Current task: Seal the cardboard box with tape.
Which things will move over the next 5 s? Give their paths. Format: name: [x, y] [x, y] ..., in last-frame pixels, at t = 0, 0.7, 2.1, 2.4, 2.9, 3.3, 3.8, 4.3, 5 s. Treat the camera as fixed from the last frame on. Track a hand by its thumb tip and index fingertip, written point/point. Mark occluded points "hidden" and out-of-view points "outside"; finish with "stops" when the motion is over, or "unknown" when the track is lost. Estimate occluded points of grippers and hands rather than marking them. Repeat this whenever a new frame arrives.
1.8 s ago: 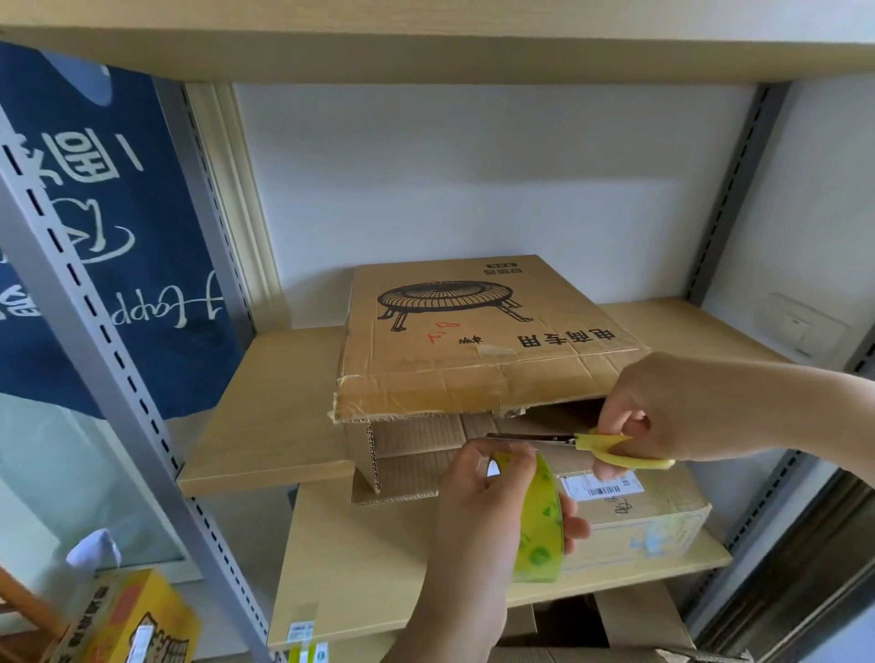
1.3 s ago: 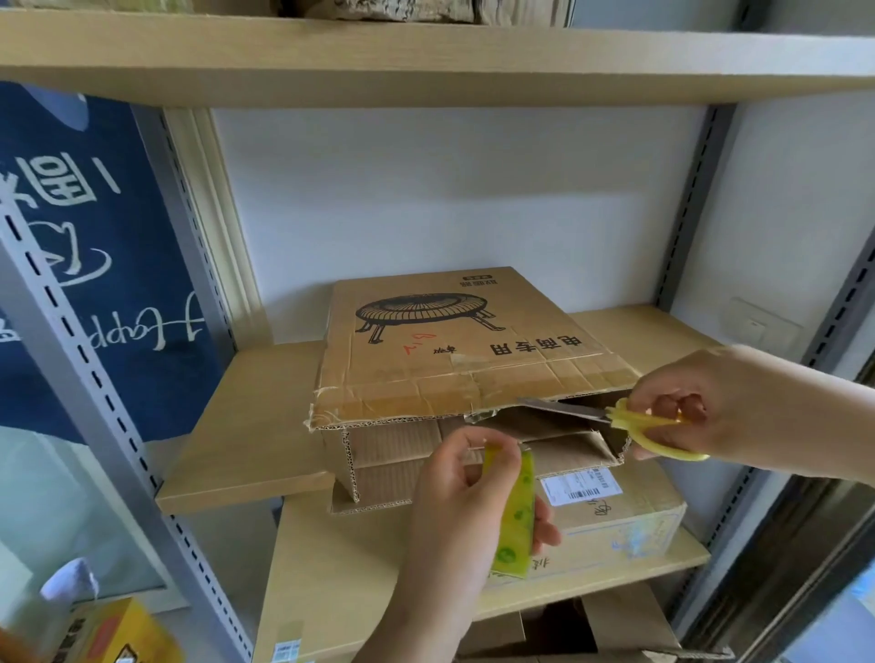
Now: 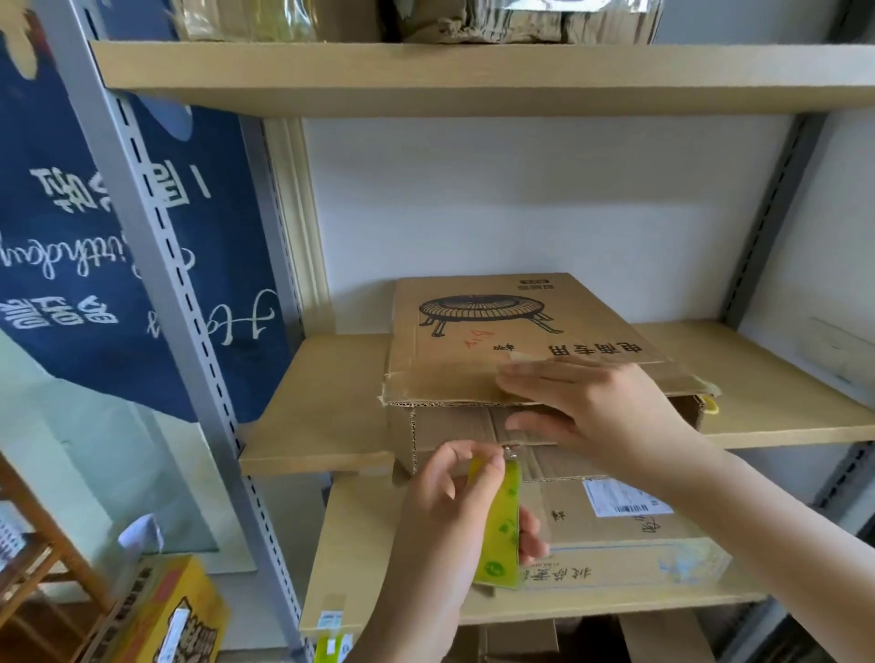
brown cardboard box with grill drawing: [509, 358] [509, 358] [508, 365] [508, 362] [508, 353] [508, 353] [506, 347] [489, 345] [489, 345]
yellow-green roll of clear tape: [498, 522] [315, 549] [284, 514] stops
left hand: [498, 455]/[502, 465] [300, 505]/[290, 477] [425, 405]/[414, 357] [421, 405]/[420, 350] [435, 418]/[438, 386] [424, 408]/[424, 362] [422, 407]/[429, 365] [403, 406]/[393, 396] [395, 407]/[380, 394]
right hand: [508, 412]/[503, 379] [291, 454]/[308, 467] [647, 427]/[677, 388] [615, 427]/[616, 389] [637, 390]/[667, 353] [633, 402]/[655, 367] [605, 400]/[637, 364] [601, 400]/[609, 378] [601, 396]/[625, 384]

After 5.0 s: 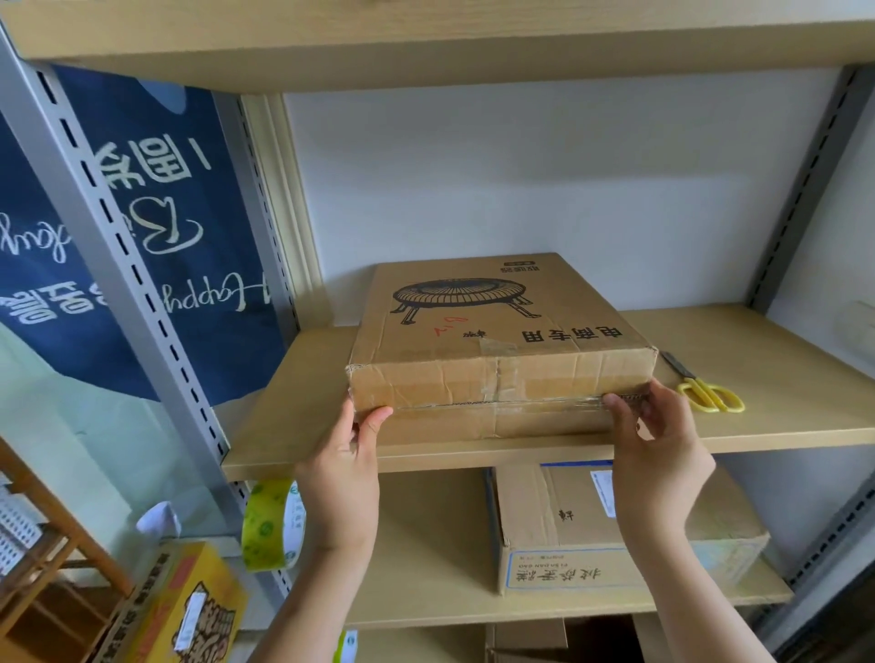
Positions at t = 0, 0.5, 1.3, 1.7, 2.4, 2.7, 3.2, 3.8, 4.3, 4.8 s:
brown cardboard box with grill drawing: [485, 342] [478, 347] [464, 351] [464, 351] [477, 345] [481, 339] [493, 336] [490, 336] [489, 338] [482, 338]
yellow-green roll of clear tape: [273, 524] [273, 524] [271, 535] [242, 528] [626, 504] [619, 447] [634, 441] [633, 446] [634, 444] [603, 446]
left hand: [383, 411]/[369, 395] [360, 432]/[328, 397] [260, 471]/[273, 493] [247, 448]/[262, 459] [577, 390]/[586, 332] [574, 384]/[577, 332] [622, 449]/[608, 427] [633, 460]/[599, 447] [623, 443]/[586, 441] [613, 450]/[553, 449]
right hand: [611, 396]/[639, 383] [613, 410]/[664, 381] [291, 476]/[282, 540] [266, 437]/[242, 447] [697, 453]/[671, 433] [677, 395]/[651, 392] [649, 384]/[633, 384] [630, 372]/[636, 377] [648, 377]/[633, 370] [614, 356]/[617, 369]

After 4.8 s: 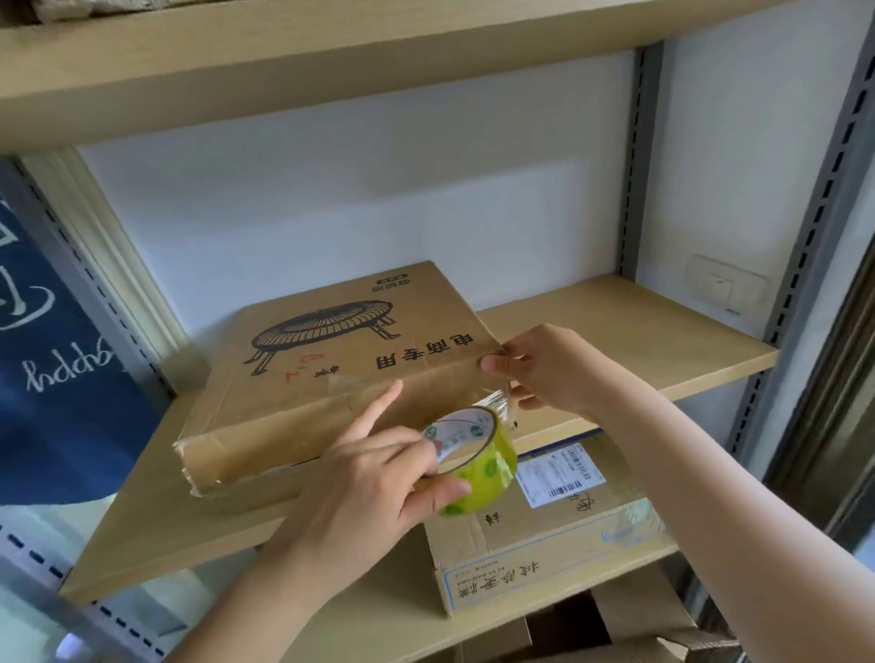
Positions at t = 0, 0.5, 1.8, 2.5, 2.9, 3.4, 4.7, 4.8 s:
brown cardboard box with grill drawing: [339, 372] [326, 379] [318, 389] [361, 365] [379, 366] [437, 346] stops
yellow-green roll of clear tape: [469, 459] [373, 498] [50, 596] [75, 515] [135, 482] [200, 464] [240, 462] [239, 461]
yellow-handled scissors: [576, 368] [576, 368] [576, 368] [576, 368] [576, 368] [576, 368] [608, 347] [610, 346]
left hand: [465, 467]/[416, 478] [409, 470]/[355, 499] [170, 556]/[132, 580] [218, 481]/[156, 520] [229, 486]/[207, 482] [279, 471]/[275, 465] [400, 318]/[406, 322] [308, 339]/[321, 340]
right hand: [477, 359]/[488, 370] [491, 336]/[494, 293] [327, 389]/[344, 379] [377, 363]/[379, 359] [393, 360]/[391, 358] [282, 447]/[295, 387] [607, 370]/[609, 372] [616, 352]/[630, 363]

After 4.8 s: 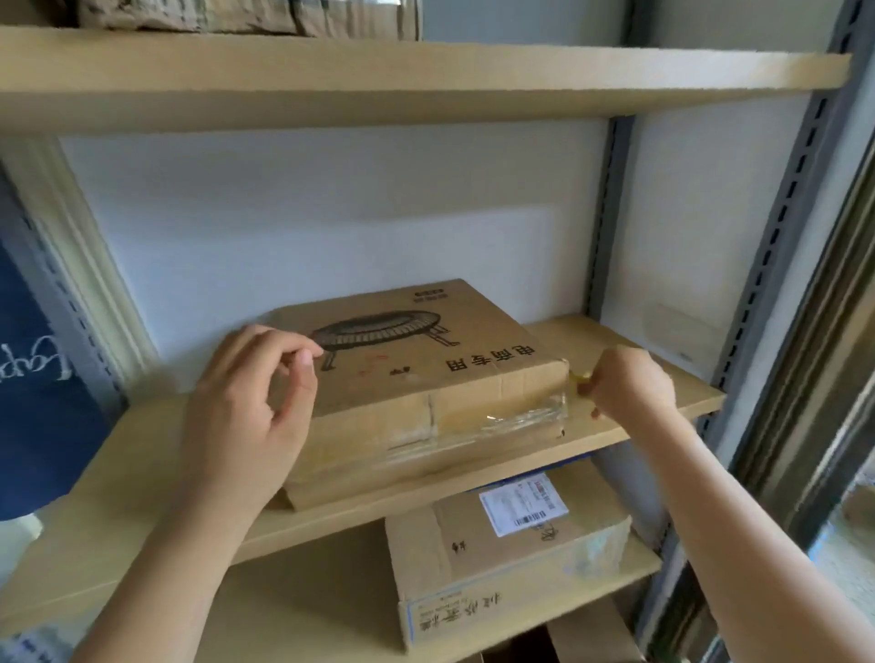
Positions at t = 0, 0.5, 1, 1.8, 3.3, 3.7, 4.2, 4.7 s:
yellow-green roll of clear tape: [223, 476] [213, 472] [199, 462] [212, 472] outside outside [85, 657] [90, 658]
yellow-handled scissors: [582, 380] [106, 338] [126, 509] [168, 534] [210, 494] stops
left hand: [306, 354]/[316, 356] [268, 484]/[264, 427] [235, 466]/[228, 469] [229, 465]/[230, 469] outside outside/[52, 626] [79, 648]/[70, 610] [243, 488]/[227, 435]
right hand: [586, 386]/[599, 397] [166, 343]/[172, 367] [107, 524]/[179, 554] [142, 503]/[154, 598] outside [63, 572]/[25, 586] [47, 562]/[88, 544] [449, 411]/[522, 392]

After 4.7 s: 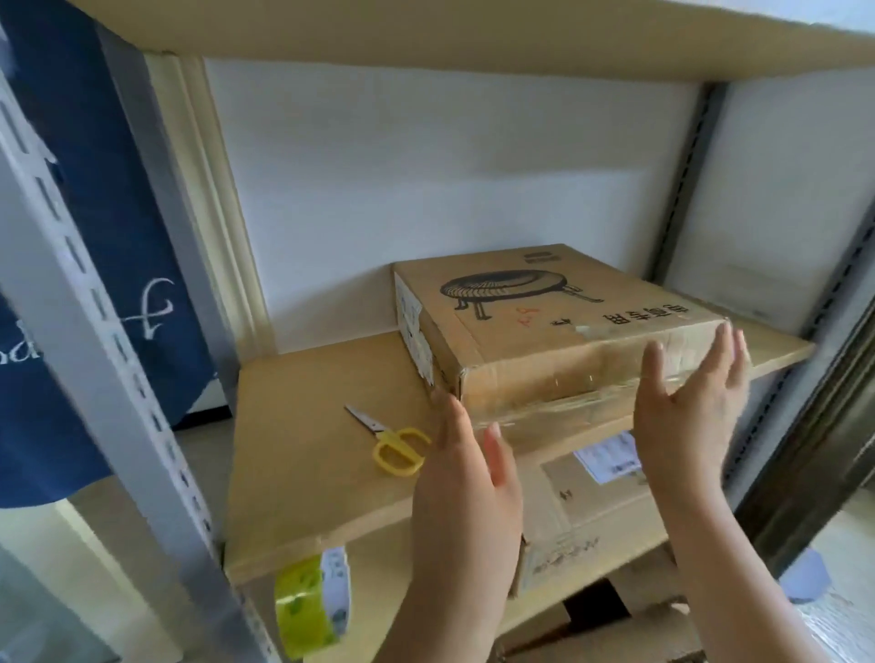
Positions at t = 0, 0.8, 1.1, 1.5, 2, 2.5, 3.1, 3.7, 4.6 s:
brown cardboard box with grill drawing: [540, 335] [556, 323] [563, 323] [556, 318] [549, 322] stops
yellow-green roll of clear tape: [313, 599] [313, 599] [313, 599] [313, 599] [313, 599] [313, 599] [313, 599] [321, 594] [323, 631]
left hand: [495, 418]/[445, 372] [544, 388]/[468, 373] [558, 382]/[469, 354] [612, 348]/[610, 313] [589, 383]/[587, 311] [456, 378]/[465, 349] [487, 398]/[466, 357] [298, 569]/[287, 572] [302, 571]/[312, 561]
right hand: [658, 346]/[719, 328] [658, 361]/[695, 318] [643, 363]/[694, 318] [657, 359]/[625, 307] [615, 369]/[629, 313] [659, 351]/[681, 309] [672, 340]/[730, 303] [343, 514]/[339, 488] [300, 507]/[296, 513]

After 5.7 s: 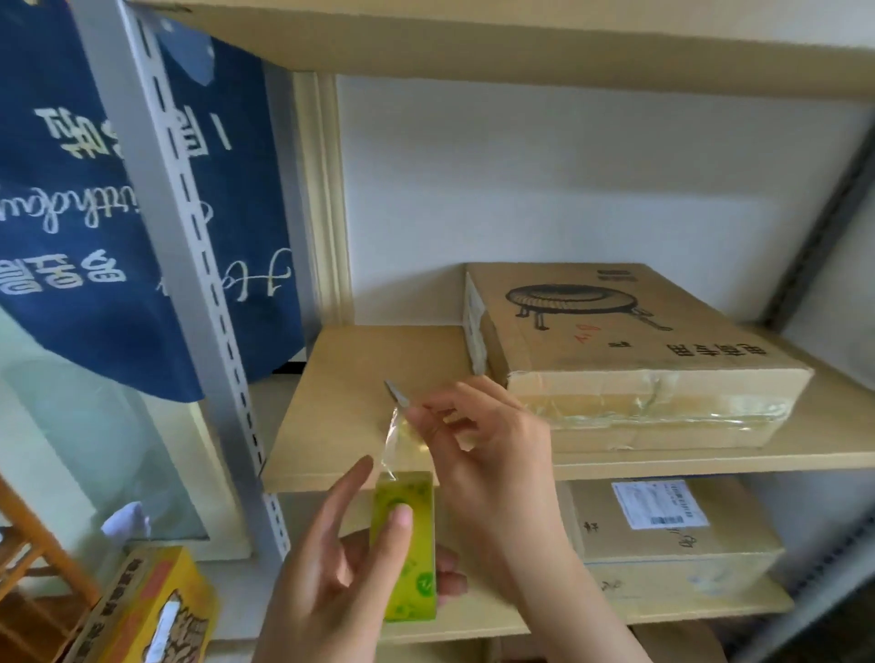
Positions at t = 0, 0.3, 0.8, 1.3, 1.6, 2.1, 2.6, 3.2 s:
brown cardboard box with grill drawing: [611, 349] [611, 349] [611, 349] [611, 349] [602, 353] [622, 377] [615, 378] [614, 367]
yellow-green roll of clear tape: [405, 545] [659, 491] [698, 467] [691, 465] [685, 474] [661, 550] [645, 528] [658, 528]
left hand: [442, 525]/[390, 453] [692, 494]/[628, 424] [714, 425]/[694, 440] [708, 431]/[703, 478] [717, 453]/[690, 491] [669, 509]/[663, 549] [659, 502]/[645, 507] [670, 503]/[651, 511]
right hand: [411, 411]/[406, 418] [674, 378]/[677, 381] [647, 327]/[642, 331] [643, 371]/[611, 339] [650, 386]/[613, 336] [679, 420]/[636, 366] [664, 481]/[646, 370] [649, 482]/[663, 361]

